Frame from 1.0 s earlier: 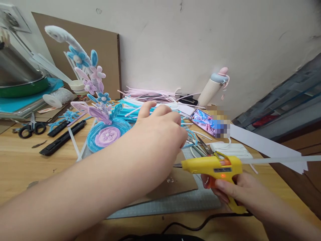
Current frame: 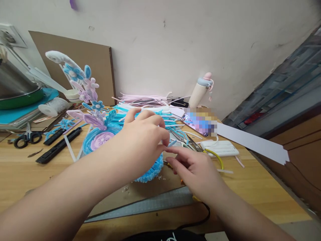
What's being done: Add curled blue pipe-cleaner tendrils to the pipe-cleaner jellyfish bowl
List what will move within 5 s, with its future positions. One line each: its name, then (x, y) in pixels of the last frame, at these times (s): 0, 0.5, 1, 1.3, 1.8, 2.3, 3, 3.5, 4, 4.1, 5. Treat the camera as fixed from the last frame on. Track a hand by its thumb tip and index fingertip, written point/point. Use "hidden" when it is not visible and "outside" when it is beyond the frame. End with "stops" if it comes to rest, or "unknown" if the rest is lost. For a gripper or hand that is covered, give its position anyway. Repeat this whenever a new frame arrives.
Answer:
blue pipe-cleaner jellyfish bowl: (151, 169) (151, 169) (137, 159) (137, 159) (140, 160) (141, 160) (143, 162) stops
curled blue pipe-cleaner tendril: hidden (162, 153) (161, 156) (161, 158) (166, 159) (164, 154) (163, 159) (163, 154) (165, 157) (165, 157) (164, 155)
left hand: (163, 142)/(165, 151) (129, 137)/(139, 135) (116, 153)/(121, 149) (118, 157)/(124, 151) (120, 155)/(124, 148) (119, 155)/(121, 155) (132, 156)/(130, 152) (131, 153)/(132, 153) (132, 153)/(134, 155) (132, 153)/(134, 155) (132, 156)/(133, 157)
right hand: (169, 159)/(163, 154) (161, 154)/(159, 155) (165, 154)/(163, 154) (162, 158)/(161, 157) (156, 165)/(155, 167) (158, 164)/(155, 166) (157, 167)/(154, 170) (155, 164)/(158, 172) (153, 167)/(159, 177) (153, 167)/(158, 177) (152, 166)/(157, 175)

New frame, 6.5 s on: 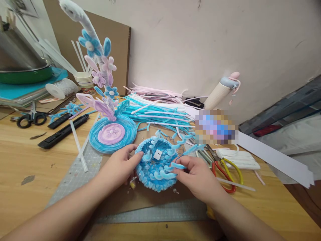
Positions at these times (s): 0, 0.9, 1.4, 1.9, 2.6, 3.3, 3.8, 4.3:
curled blue pipe-cleaner tendril: (182, 155) (182, 157) (181, 161) (182, 162) (186, 164) (182, 161) stops
right hand: (169, 169)/(169, 171) (169, 168)/(169, 170) (170, 171)/(184, 182) (170, 171)/(188, 184) (174, 171)/(187, 187) (174, 168)/(187, 182) (173, 169)/(172, 173) (173, 170)/(173, 176)

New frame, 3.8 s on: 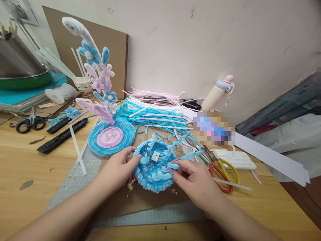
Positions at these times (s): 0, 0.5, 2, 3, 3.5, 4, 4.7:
pipe-cleaner flower stand with round base: (106, 100) (106, 100) (106, 100) (106, 100) (105, 100) (99, 98) (100, 98)
left hand: (143, 154)/(141, 154) (142, 155)/(141, 153) (135, 149)/(135, 144) (127, 141)/(127, 136) (117, 148)/(118, 133) (120, 145)/(117, 131) (136, 149)/(137, 143)
right hand: (171, 170)/(170, 175) (171, 171)/(170, 177) (172, 171)/(174, 180) (172, 171)/(175, 179) (172, 171)/(174, 179) (172, 170)/(176, 180) (172, 170)/(169, 173)

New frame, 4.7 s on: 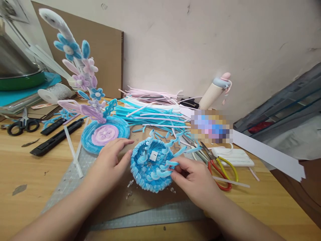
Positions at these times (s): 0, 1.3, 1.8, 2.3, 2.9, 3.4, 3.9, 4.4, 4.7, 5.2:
curled blue pipe-cleaner tendril: (174, 157) (175, 158) (174, 157) (172, 156) (168, 154) (173, 157) (169, 155) (177, 163) stops
left hand: (133, 150)/(134, 143) (133, 150)/(133, 143) (133, 150)/(134, 144) (132, 150)/(138, 146) stops

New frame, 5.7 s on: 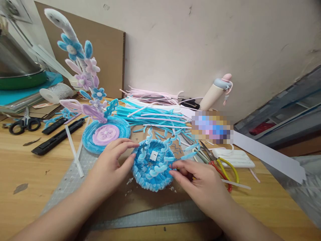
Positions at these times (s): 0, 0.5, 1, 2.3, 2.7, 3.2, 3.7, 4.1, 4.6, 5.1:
curled blue pipe-cleaner tendril: (178, 160) (175, 160) (174, 160) (167, 159) (167, 151) (156, 142) (155, 134) (155, 133) (153, 133) (150, 136)
right hand: (172, 170)/(169, 171) (172, 172)/(166, 172) (173, 171)/(166, 170) (171, 159)/(166, 156) (169, 152)/(165, 151) (161, 145)/(159, 143) (158, 142)/(155, 142) (157, 142)/(155, 142) (179, 145)/(172, 140) (163, 176)/(168, 189)

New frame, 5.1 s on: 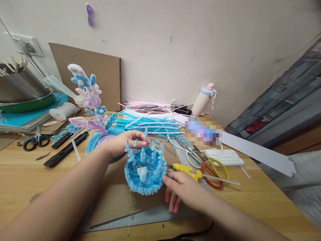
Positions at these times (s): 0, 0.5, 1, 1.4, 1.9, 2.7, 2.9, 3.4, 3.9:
blue pipe-cleaner jellyfish bowl: (145, 171) (144, 171) (146, 165) stops
curled blue pipe-cleaner tendril: (145, 143) (132, 140) (130, 141) (134, 143) (134, 143) (136, 141) stops
left hand: (147, 143)/(148, 143) (138, 143)/(131, 145) (136, 142)/(130, 146) (139, 147)/(137, 146) (141, 147)/(140, 147) (140, 146)/(139, 151) stops
right hand: (159, 177)/(163, 188) (159, 165)/(156, 165) (162, 155)/(157, 157) (177, 161)/(171, 159) (174, 162)/(169, 159) (172, 166)/(166, 163) (171, 166)/(165, 163) (173, 165)/(167, 164) (176, 150)/(174, 153)

